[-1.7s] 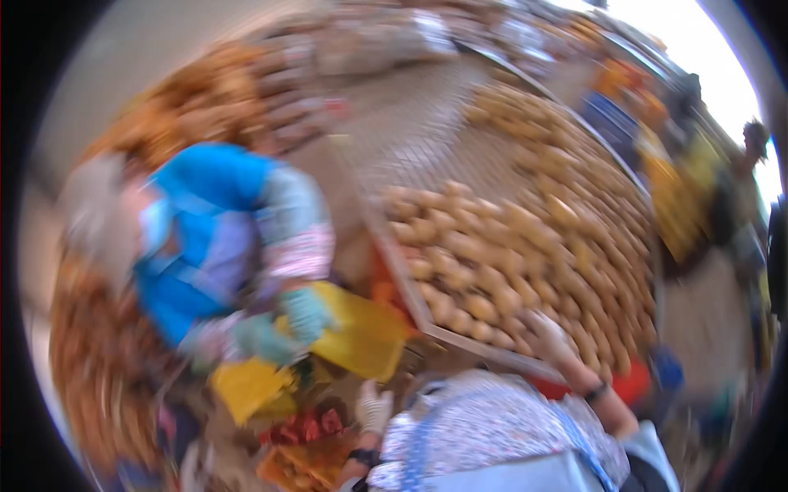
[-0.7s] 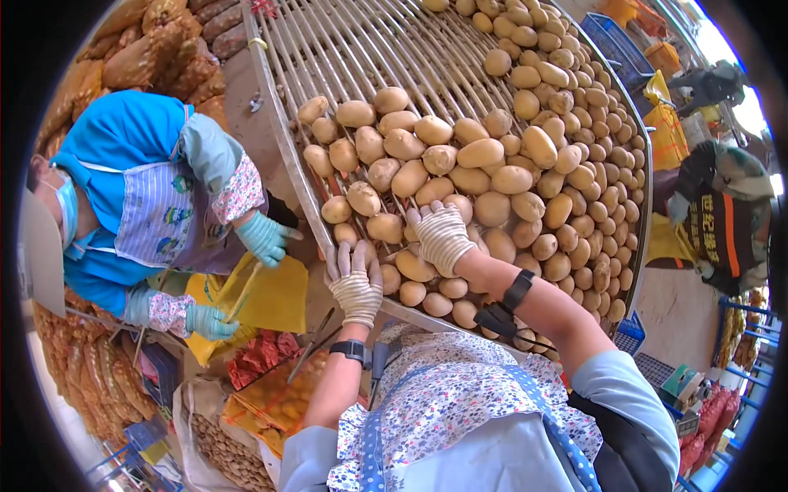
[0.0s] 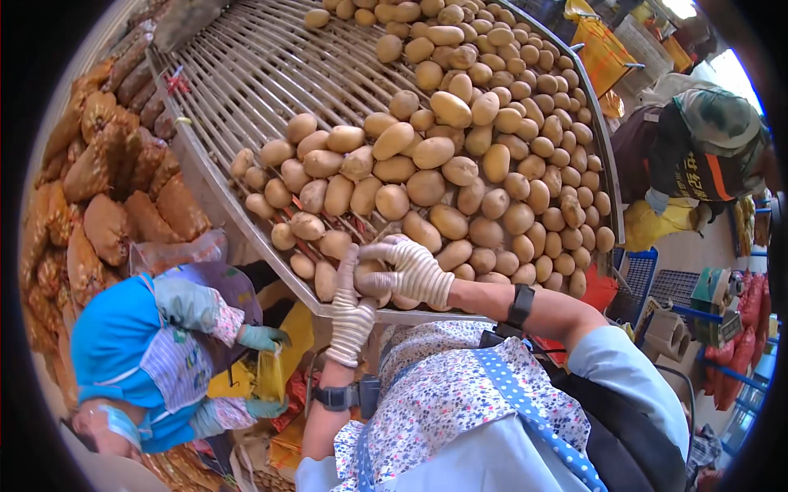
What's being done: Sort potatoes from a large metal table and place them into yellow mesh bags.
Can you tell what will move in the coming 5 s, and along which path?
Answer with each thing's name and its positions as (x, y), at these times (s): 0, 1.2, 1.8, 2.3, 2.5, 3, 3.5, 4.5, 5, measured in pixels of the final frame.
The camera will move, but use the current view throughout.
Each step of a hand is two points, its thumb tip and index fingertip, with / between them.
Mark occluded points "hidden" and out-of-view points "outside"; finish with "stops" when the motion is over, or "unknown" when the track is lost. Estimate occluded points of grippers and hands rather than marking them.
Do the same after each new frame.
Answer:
oval tan potato: hidden (340, 316) (356, 363) (347, 388) (358, 393) (400, 375) (408, 370) (354, 379) (302, 414)
oval tan potato: (372, 278) (362, 279) (388, 338) (384, 372) (392, 384) (430, 359) (436, 351) (378, 359) (307, 388)
round tan potato: hidden (389, 239) (387, 249) (359, 335) (362, 363) (409, 335) (412, 326) (335, 347) (273, 398)
plump tan potato: hidden hidden hidden hidden (519, 229) (520, 219) (520, 200) (334, 344) (257, 387)
left hand: (377, 294)/(352, 250) (301, 300)/(334, 270) (309, 333)/(362, 300) (355, 376)/(366, 332) (327, 357)/(367, 338) (384, 327)/(427, 320) (389, 323)/(424, 314) (327, 364)/(339, 342) (273, 411)/(277, 386)
right hand: (365, 278)/(362, 252) (359, 276)/(356, 250) (380, 256)/(375, 238) (354, 337)/(349, 313) (358, 369)/(352, 343) (504, 236)/(512, 204) (530, 178)/(500, 180) (362, 320)/(344, 298) (269, 356)/(267, 343)

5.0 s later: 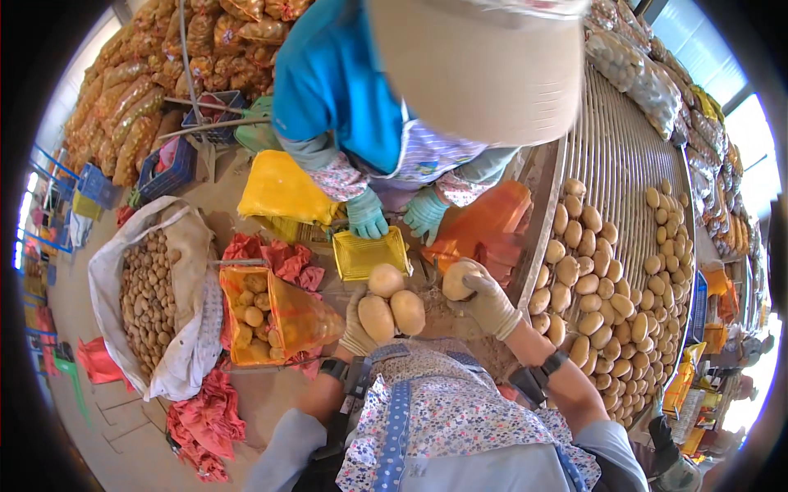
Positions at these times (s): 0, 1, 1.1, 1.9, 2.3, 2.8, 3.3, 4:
oblong tan potato: hidden hidden hidden (569, 308) (545, 331) (565, 346) (454, 336) (386, 263)
oblong pale potato: hidden hidden hidden (603, 332) (600, 305) (597, 319) (487, 299) hidden
large yellowish potato: (639, 325) (639, 325) (639, 325) (639, 325) (639, 325) (639, 325) (639, 293) (552, 311)
left hand: (361, 282)/(394, 278) (377, 259)/(379, 258) (378, 255)/(379, 253) (559, 289)/(560, 297) (554, 303)/(561, 310) (580, 297)/(584, 309) (453, 282)/(477, 285) (376, 249)/(392, 256)
right hand: (471, 275)/(458, 261) (482, 294)/(485, 282) (502, 298)/(506, 285) (579, 320)/(580, 307) (593, 307)/(596, 298) (611, 287)/(613, 275) (647, 290)/(641, 281) (579, 305)/(559, 290)

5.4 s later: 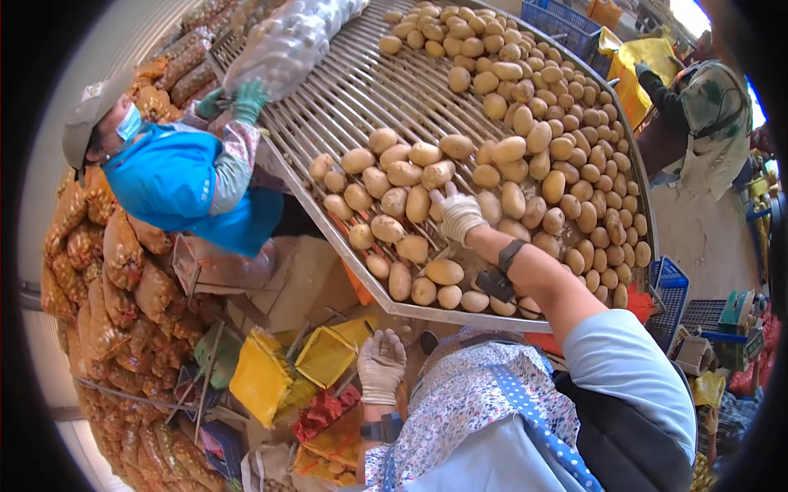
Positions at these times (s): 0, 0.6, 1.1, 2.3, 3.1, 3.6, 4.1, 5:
oval tan potato: (445, 272) (409, 304) (356, 332) hidden hidden hidden hidden hidden
plump tan potato: hidden (442, 271) (414, 251) hidden hidden hidden hidden hidden
oblong tan potato: hidden hidden hidden hidden (414, 301) (391, 362) hidden hidden
oblong yellowish potato: hidden hidden hidden hidden (479, 166) (382, 326) hidden hidden
oval pale potato: hidden hidden hidden hidden hidden hidden (444, 272) (383, 289)
left hand: (364, 339)/(376, 332) (385, 286)/(408, 281) (336, 324)/(368, 304) (356, 305)/(374, 293) (389, 273)/(416, 267) (367, 339)/(396, 330) (321, 355)/(335, 349) (353, 275)/(387, 253)
right hand: (442, 214)/(436, 196) (434, 268)/(423, 242) (412, 272)/(417, 228) (404, 222)/(402, 207) (467, 176)/(479, 162) (417, 311)/(405, 302) (429, 238)/(430, 229) (414, 173)/(413, 158)

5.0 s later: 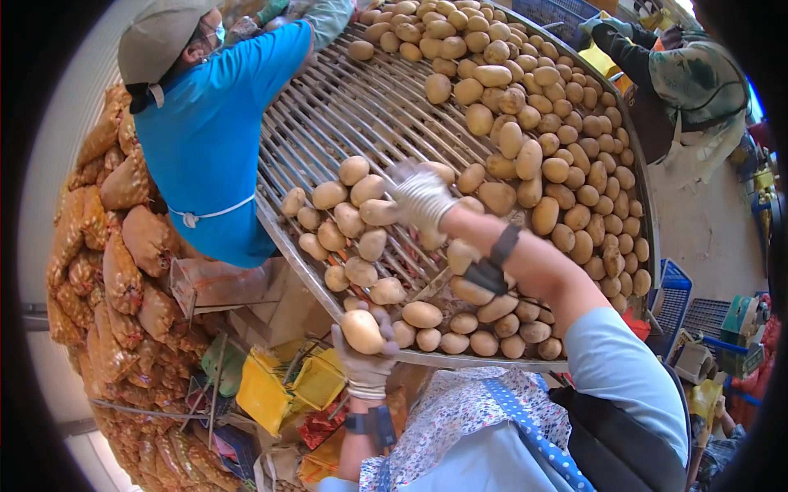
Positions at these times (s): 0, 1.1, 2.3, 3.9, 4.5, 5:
oval pale potato: (362, 331) (319, 376) hidden hidden hidden hidden
left hand: (328, 326)/(360, 303) (303, 382)/(320, 366) (335, 331)/(358, 318) (319, 391)/(324, 379) (351, 322)/(342, 312) (368, 321)/(342, 314)
right hand: (387, 208)/(387, 190) (408, 251)/(411, 231) (388, 239)/(359, 223) (317, 385)/(319, 375) (482, 325)/(484, 313) (538, 201)/(545, 177)

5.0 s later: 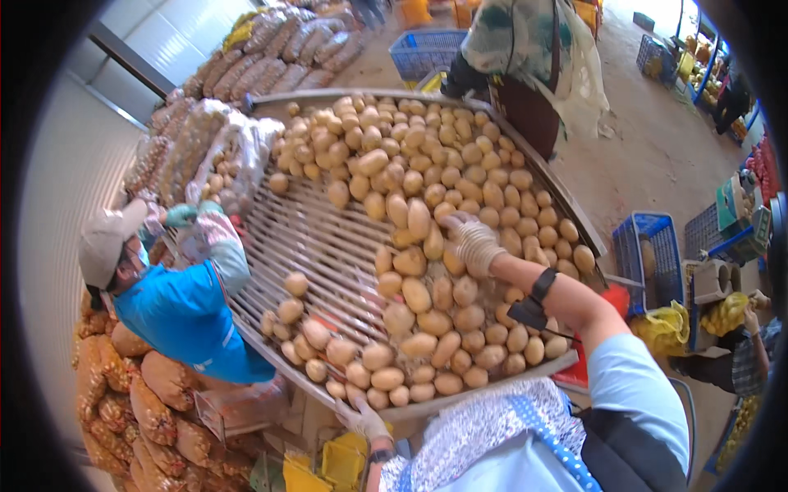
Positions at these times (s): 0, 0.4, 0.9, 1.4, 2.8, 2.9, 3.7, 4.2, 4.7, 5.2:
left hand: (356, 397)/(335, 398) (357, 394)/(340, 398) (429, 303)/(405, 283) (441, 337)/(427, 302) (333, 474)/(336, 450) (334, 474)/(338, 452) (350, 450)/(358, 442) (341, 430)/(349, 421) outside/(343, 475) outside
right hand: (446, 245)/(444, 222) (409, 244)/(415, 209) (445, 311)/(428, 287) (439, 235)/(432, 227) (367, 339)/(353, 308) (365, 343)/(352, 314) (366, 327)/(360, 310) (364, 305)/(363, 296) (358, 476)/(341, 463) (350, 461)/(347, 456)

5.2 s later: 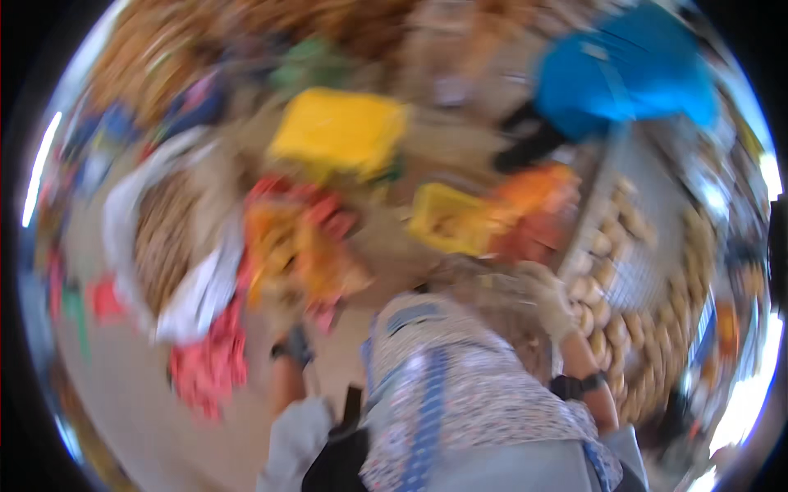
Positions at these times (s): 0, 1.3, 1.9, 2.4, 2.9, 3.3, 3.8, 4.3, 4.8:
oval pale potato: hidden (589, 351) (569, 356) (491, 312) hidden hidden hidden hidden hidden
oval yellowish potato: hidden (618, 391) (638, 363) (534, 299) hidden hidden hidden hidden hidden
round tan potato: hidden hidden hidden hidden hidden (603, 299) (562, 334) (541, 331) (477, 308)
oval tan potato: hidden hidden hidden hidden hidden hidden hidden (629, 307) (504, 289)
left hand: (268, 277)/(282, 271) (598, 330)/(592, 333) (588, 335)/(589, 344) (507, 278)/(520, 286) (427, 209)/(432, 217) (542, 262)/(551, 271) (574, 304)/(578, 324) (562, 303)/(565, 317) (494, 275)/(503, 293)
right hand: (518, 285)/(512, 270) (605, 350)/(613, 343) (614, 367)/(626, 362) (583, 341)/(592, 329) (599, 309)/(610, 288) (594, 307)/(610, 291) (634, 289)/(637, 282) (629, 308)/(633, 305) (558, 306)/(556, 302)

